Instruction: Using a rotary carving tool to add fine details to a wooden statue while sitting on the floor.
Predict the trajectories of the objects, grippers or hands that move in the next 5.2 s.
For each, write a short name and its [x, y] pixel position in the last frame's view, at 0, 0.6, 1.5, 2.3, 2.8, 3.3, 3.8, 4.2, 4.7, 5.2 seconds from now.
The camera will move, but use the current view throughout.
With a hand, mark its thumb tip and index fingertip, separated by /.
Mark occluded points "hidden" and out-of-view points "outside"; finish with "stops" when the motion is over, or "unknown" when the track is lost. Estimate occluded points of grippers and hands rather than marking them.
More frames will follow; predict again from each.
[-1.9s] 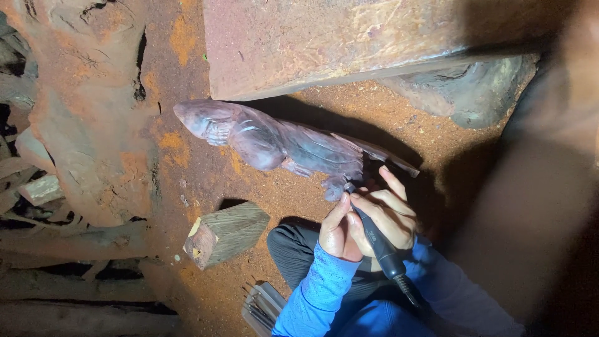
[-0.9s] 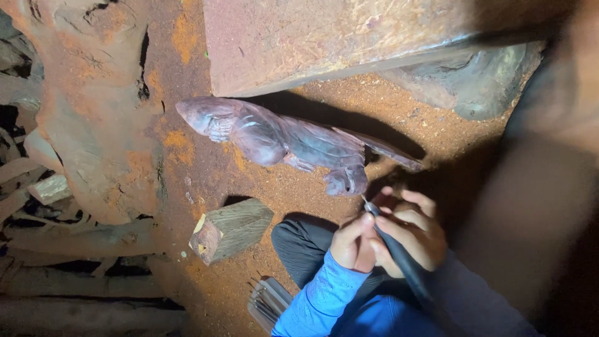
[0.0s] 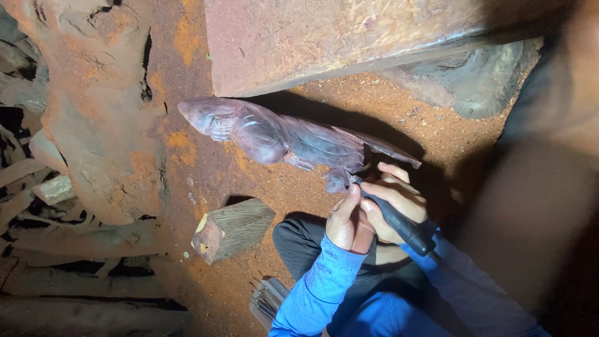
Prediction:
black corded rotary carving tool: [396, 220] [386, 227] [375, 242] [369, 246] [390, 256] [426, 185] [423, 178] [420, 186] [413, 200] [419, 195]
left hand: [354, 182]/[367, 179] [353, 184]/[366, 180] [354, 197]/[371, 192] [348, 200]/[368, 195] [363, 217]/[378, 192] [374, 178]/[384, 174] [371, 178]/[376, 181] [370, 182]/[373, 183] [362, 190]/[364, 194] [369, 185]/[371, 185]
right hand: [363, 199]/[363, 188] [356, 202]/[356, 189] [351, 218]/[352, 204] [346, 221]/[346, 208] [366, 236]/[361, 228] [381, 176]/[370, 169] [380, 172]/[373, 165] [381, 181]/[373, 173] [375, 191]/[366, 186] [378, 189]/[370, 180]

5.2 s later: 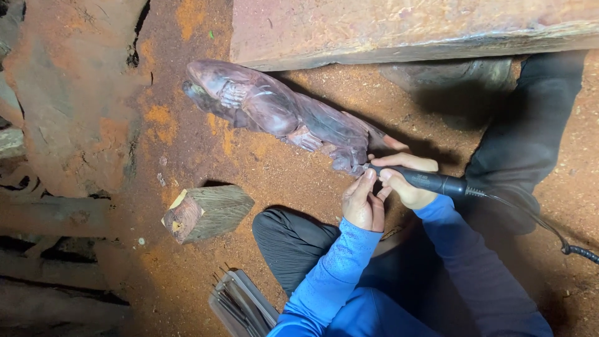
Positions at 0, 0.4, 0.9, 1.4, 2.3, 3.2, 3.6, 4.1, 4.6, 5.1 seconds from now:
black corded rotary carving tool: [419, 179] [421, 177] [419, 179] [381, 236] [358, 220] [316, 172] [308, 172] [298, 171] [296, 170] [297, 184]
left hand: [373, 167]/[375, 167] [374, 170]/[377, 169] [375, 168]/[380, 168] [371, 208]/[385, 211] [330, 210]/[341, 201] [307, 154]/[315, 145] [295, 152]/[304, 146] [290, 150]/[299, 148] [288, 152]/[302, 146] [290, 159]/[304, 157]
right hand: [382, 170]/[376, 161] [384, 162]/[373, 157] [385, 166]/[374, 158] [395, 258]/[383, 223] [351, 227]/[357, 203] [309, 182]/[308, 152] [307, 179]/[306, 149] [290, 179]/[294, 149] [287, 182]/[291, 151] [287, 206]/[293, 176]

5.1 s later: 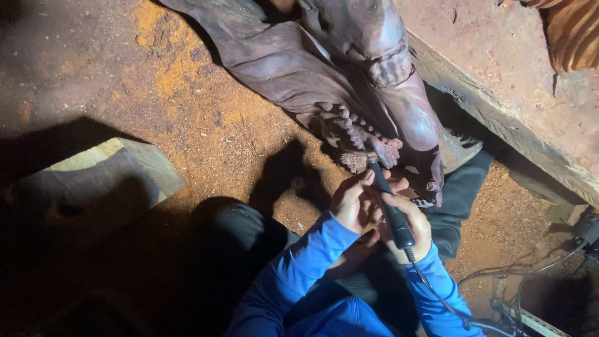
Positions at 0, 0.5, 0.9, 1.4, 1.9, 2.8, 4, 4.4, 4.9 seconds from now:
black corded rotary carving tool: [391, 208] [386, 180] [381, 174] [383, 176] [382, 174] [376, 175] [376, 183] [380, 188] [380, 189]
left hand: [375, 173]/[391, 176] [379, 148]/[384, 152] [374, 135]/[377, 145] [367, 150]/[380, 151] [365, 147]/[381, 146] [364, 144]/[388, 144] [373, 162]/[372, 162] [375, 168]/[375, 169] [374, 171]/[371, 168]
right hand: [386, 233]/[389, 197] [373, 189]/[374, 173] [368, 184]/[370, 170] [369, 181]/[371, 170] [367, 177]/[369, 167] [360, 181]/[363, 169] [361, 188]/[364, 175] [365, 194]/[368, 179] [369, 201]/[371, 185]

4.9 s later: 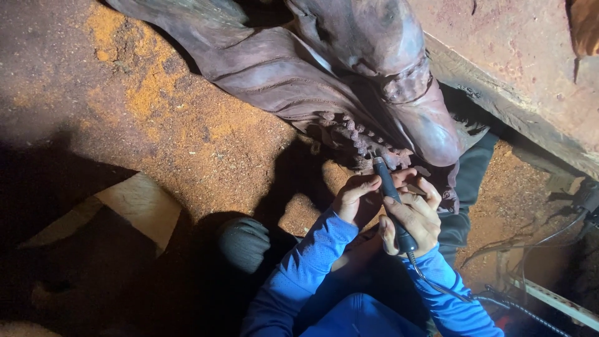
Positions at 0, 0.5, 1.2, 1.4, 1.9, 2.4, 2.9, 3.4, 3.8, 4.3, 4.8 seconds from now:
black corded rotary carving tool: [394, 205] [398, 205] [392, 208] [389, 210] [394, 218] [448, 310] [482, 281] [437, 260] [435, 251] [428, 265] [445, 255]
left hand: [384, 184]/[382, 182] [390, 182]/[400, 183] [395, 178]/[406, 181] [389, 177]/[408, 181] [388, 187]/[406, 191] [424, 270]/[437, 263] [467, 246]/[473, 230] [465, 239]/[456, 228] [470, 235]/[464, 234] [448, 254]/[437, 240] [448, 235]/[442, 225]
right hand: [384, 221]/[384, 202] [388, 223]/[389, 206] [374, 220]/[378, 201] [372, 224]/[376, 206] [378, 235]/[384, 218] [428, 304]/[432, 272] [467, 271]/[476, 251] [431, 265]/[440, 232] [420, 250]/[437, 219] [419, 271]/[432, 242] [443, 264]/[452, 232]

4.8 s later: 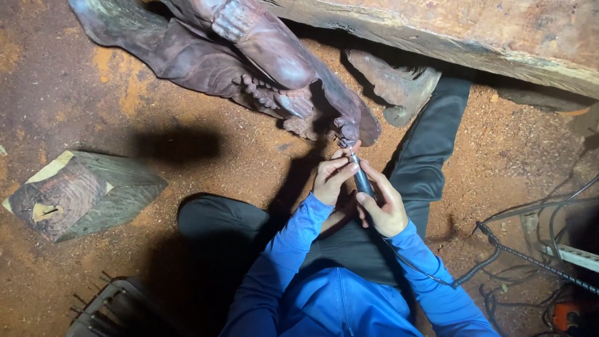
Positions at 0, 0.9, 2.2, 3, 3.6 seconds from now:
black corded rotary carving tool: [363, 187] [392, 210] [427, 136] [420, 142] [421, 136]
left hand: [362, 167]/[362, 161] [383, 186]/[387, 184] [387, 141]/[386, 138] [378, 140]/[381, 142] [383, 137]/[382, 135]
right hand: [360, 195]/[362, 162] [390, 216]/[385, 189] [401, 138]/[381, 136] [387, 138]/[381, 130] [388, 133]/[382, 126]

